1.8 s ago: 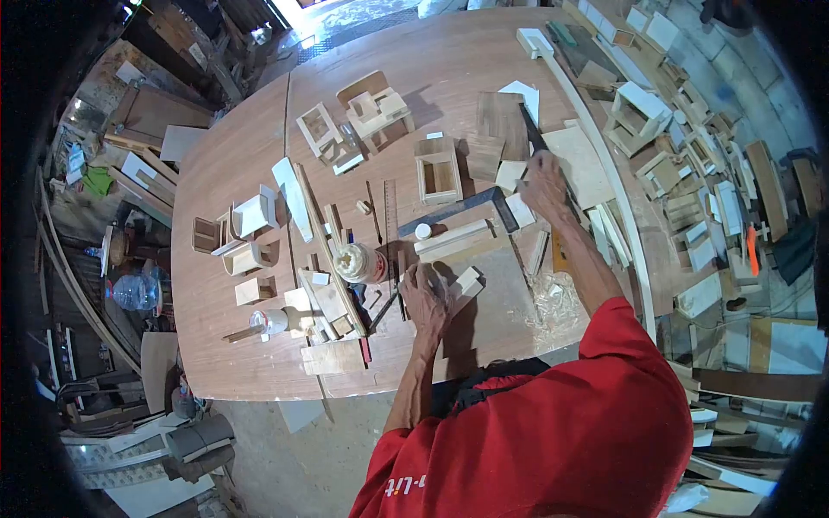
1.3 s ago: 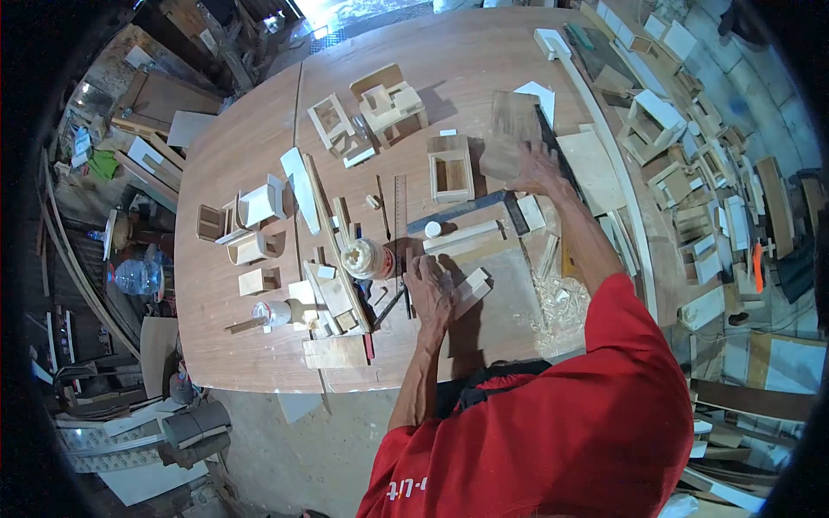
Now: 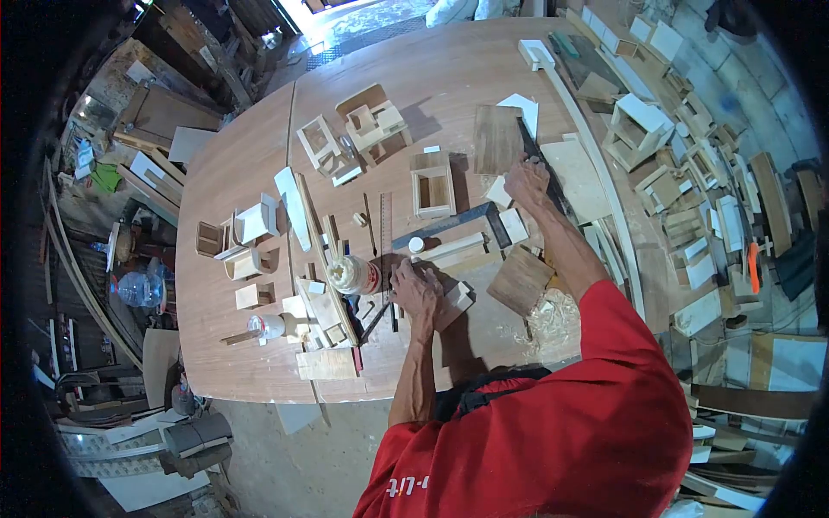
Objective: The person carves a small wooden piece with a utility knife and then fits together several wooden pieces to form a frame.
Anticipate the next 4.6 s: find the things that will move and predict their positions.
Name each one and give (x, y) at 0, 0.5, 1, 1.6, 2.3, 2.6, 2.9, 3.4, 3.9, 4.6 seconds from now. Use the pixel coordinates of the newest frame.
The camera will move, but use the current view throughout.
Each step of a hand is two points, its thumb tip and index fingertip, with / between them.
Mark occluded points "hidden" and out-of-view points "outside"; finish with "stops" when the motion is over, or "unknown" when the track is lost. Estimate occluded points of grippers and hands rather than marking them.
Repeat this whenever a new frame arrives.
large brown wooden board: (499, 139) (497, 136) (500, 136) (518, 190) (506, 263) (512, 270) (519, 271) (536, 277) (535, 283) (520, 270)
stack of pale wood strips: (449, 247) (448, 248) (454, 244) (451, 233) (478, 278) (484, 282) (490, 275) (508, 280) (498, 284) (488, 280)
left hand: (428, 271)/(407, 260) (462, 259)/(458, 233) (470, 249)/(466, 226) (456, 241)/(444, 228) (492, 274)/(485, 265) (498, 275)/(499, 265) (507, 277)/(504, 267) (527, 293)/(527, 281) (516, 296)/(516, 289) (507, 294)/(508, 282)
right hand: (507, 179)/(522, 159) (494, 172)/(515, 142) (510, 150)/(523, 152) (542, 211)/(539, 213) (525, 287)/(520, 278) (539, 296)/(551, 278) (512, 331)/(522, 306) (522, 334)/(533, 304) (521, 341)/(529, 311) (514, 341)/(518, 308)

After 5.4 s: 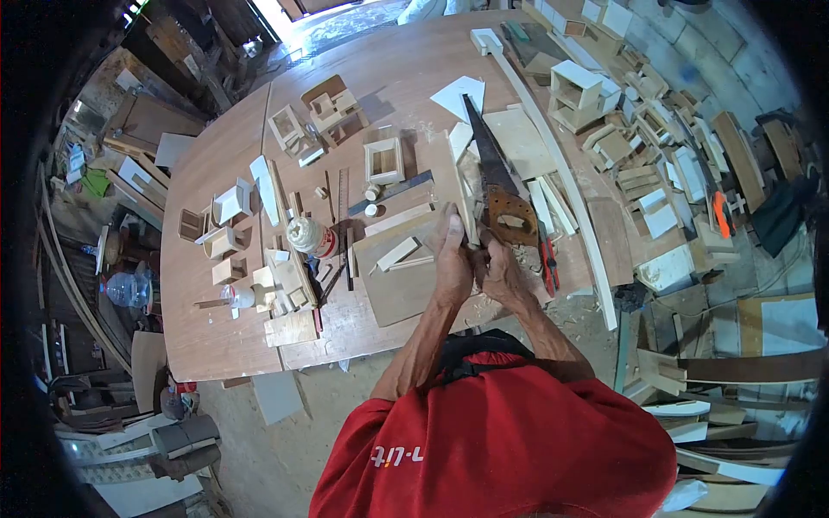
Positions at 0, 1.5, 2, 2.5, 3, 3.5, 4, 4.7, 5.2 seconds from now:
large brown wooden board: (462, 185) (453, 193) (452, 200) (448, 206) (450, 204) (445, 193) (482, 236) (473, 258) (447, 278)
stack of pale wood strips: (468, 214) (444, 230) (434, 237) (432, 244) (432, 240) (431, 229) (472, 246) (466, 278) (427, 292)
left hand: (447, 216)/(465, 203) (429, 226)/(448, 211) (437, 234)/(449, 221) (442, 237)/(446, 221) (448, 238)/(449, 221) (453, 234)/(453, 222) (466, 261)/(466, 235) (446, 276)/(447, 260) (420, 286)/(419, 275)
right hand: (473, 247)/(471, 228) (468, 265)/(467, 241) (462, 276)/(458, 249) (467, 285)/(458, 253) (467, 285)/(460, 253) (476, 273)/(466, 249) (502, 244)/(497, 201) (502, 261)/(496, 246) (474, 282)/(474, 259)

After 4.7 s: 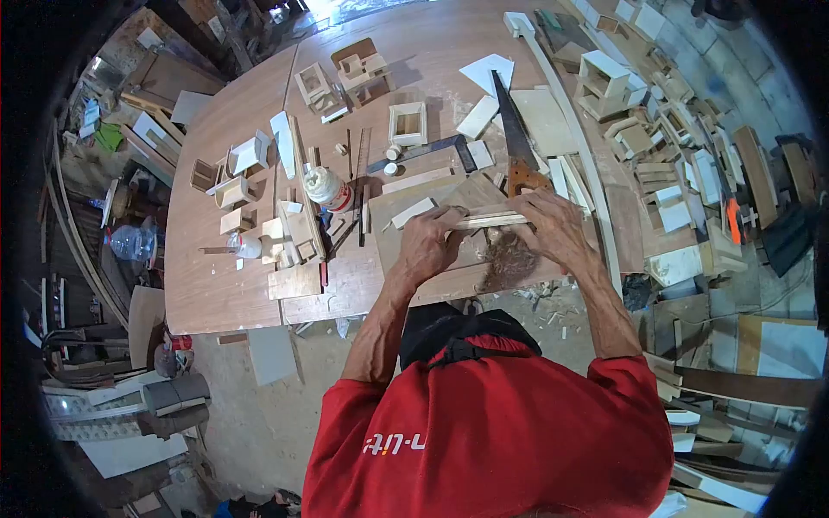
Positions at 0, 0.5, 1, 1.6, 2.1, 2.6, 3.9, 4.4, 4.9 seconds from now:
large brown wooden board: (492, 218) (464, 236) (445, 250) (499, 250) (527, 229) (513, 227) (401, 203) (426, 250) (437, 252)
stack of pale wood strips: (491, 223) (467, 237) (443, 216) (457, 168) (478, 177) (473, 171) stops
short pale wood block: hidden hidden hidden hidden hidden (434, 220) hidden (415, 211) (415, 211)
left hand: (464, 233)/(466, 217) (436, 241)/(437, 229) (419, 210)/(416, 186) (432, 181)/(434, 166) (463, 191)/(462, 171) (427, 230)/(427, 208) (356, 224)/(354, 210) (382, 250)/(385, 239) (395, 248)/(395, 239)
right hand: (521, 223)/(516, 208) (491, 243)/(493, 220) (460, 244)/(469, 231) (509, 244)/(520, 236) (562, 249)/(563, 234) (539, 254)/(540, 238) (443, 237)/(445, 222) (526, 234)/(531, 228) (404, 226)/(411, 198)

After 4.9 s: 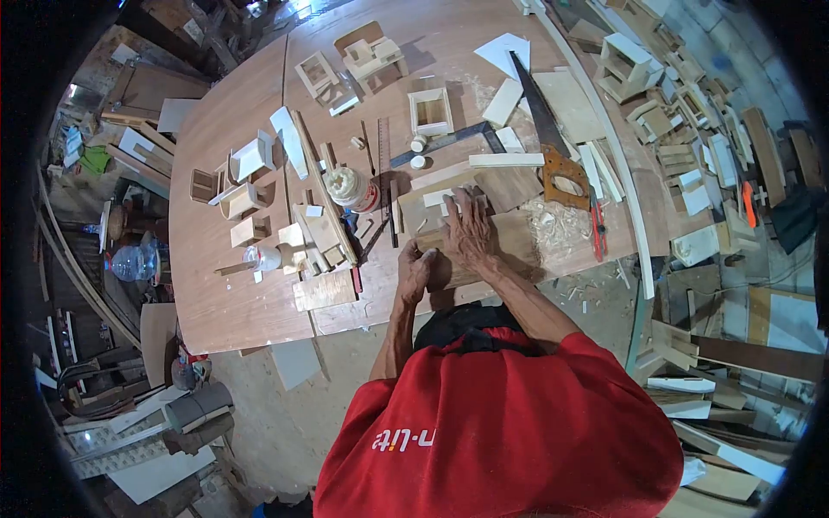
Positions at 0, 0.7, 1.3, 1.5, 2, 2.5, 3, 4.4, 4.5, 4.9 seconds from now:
large brown wooden board: (479, 250) (477, 244) (466, 259) (466, 254) (466, 254) (461, 253) (482, 240) (487, 238) (487, 237) (484, 244)
left hand: (434, 248)/(433, 238) (438, 246)/(432, 241) (431, 256)/(428, 253) (430, 255)/(427, 253) (430, 256)/(426, 255) (432, 254)/(429, 251) (445, 245)/(442, 241) stops
right hand: (443, 225)/(449, 196) (442, 222)/(450, 193) (462, 224)/(472, 197) (460, 218)/(473, 190) (460, 218)/(474, 188) (460, 219)/(470, 190) (455, 222)/(471, 194) (458, 221)/(468, 195) (459, 222)/(469, 195) (465, 217)/(474, 191)

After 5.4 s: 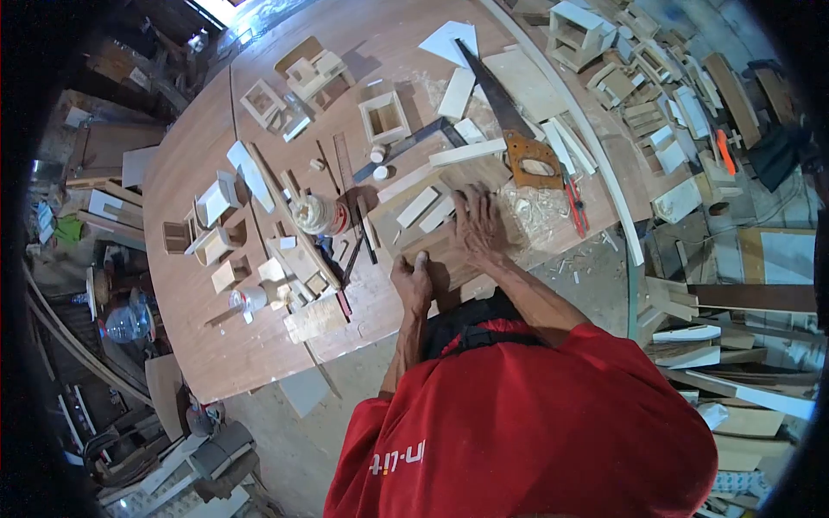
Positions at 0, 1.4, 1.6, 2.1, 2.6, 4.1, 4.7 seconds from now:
large brown wooden board: (455, 249) (474, 236) (474, 236) (528, 133) (541, 121) stops
stack of pale wood strips: (468, 152) (468, 152) (468, 152) (468, 152) (468, 151) (393, 233) (400, 237)
left hand: (422, 255)/(418, 258) (422, 260)/(413, 249) (424, 261)/(413, 249) (408, 229)/(406, 219) (451, 176)/(442, 160) (412, 244)/(392, 222) (419, 250)/(414, 239)
right hand: (450, 222)/(457, 193) (529, 222)/(525, 212) (525, 221)/(524, 212) (567, 168)/(565, 164) (569, 148)/(575, 149) (470, 215)/(455, 208) (465, 219)/(449, 214)

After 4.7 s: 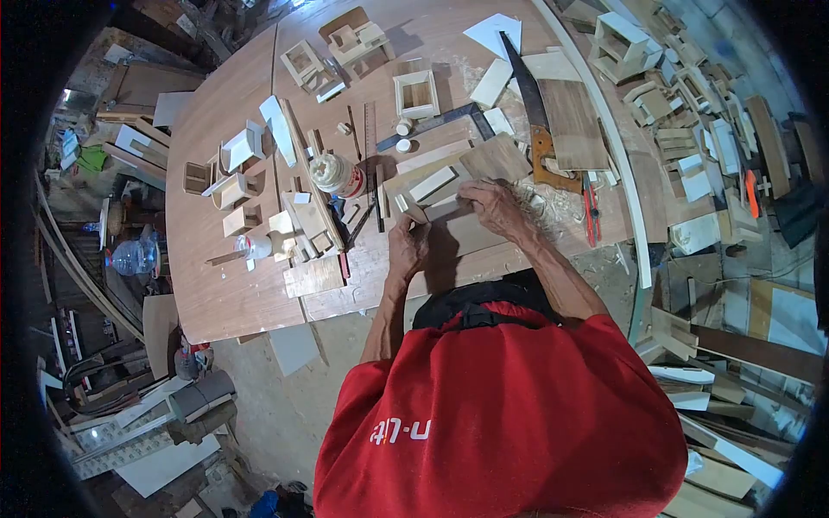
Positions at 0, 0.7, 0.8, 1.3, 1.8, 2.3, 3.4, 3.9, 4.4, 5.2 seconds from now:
stack of pale wood strips: (411, 210) (418, 210) (417, 210) (413, 211) (410, 211) (410, 210) (427, 201) (434, 192) (442, 188) (432, 185)
long pale wood strip: hidden hidden hidden (600, 158) (600, 158) (600, 158) (610, 162) (614, 185) (638, 196) (558, 180)
short pale wood block: (446, 207) (447, 208) (448, 207) (449, 202) (449, 202) (446, 204) (460, 198) stops
left hand: (426, 225)/(423, 214) (433, 224)/(427, 208) (432, 224)/(428, 209) (433, 224)/(425, 212) (431, 225)/(423, 214) (430, 221)/(427, 217) (437, 217)/(430, 211) stops
right hand: (477, 203)/(462, 195) (477, 203)/(461, 197) (477, 202)/(461, 195) (512, 187)/(506, 171) (496, 192)/(499, 174) (470, 201)/(457, 194) (603, 186)/(618, 184) (612, 196)/(624, 199) (663, 236)/(662, 233) (566, 226)/(563, 218)

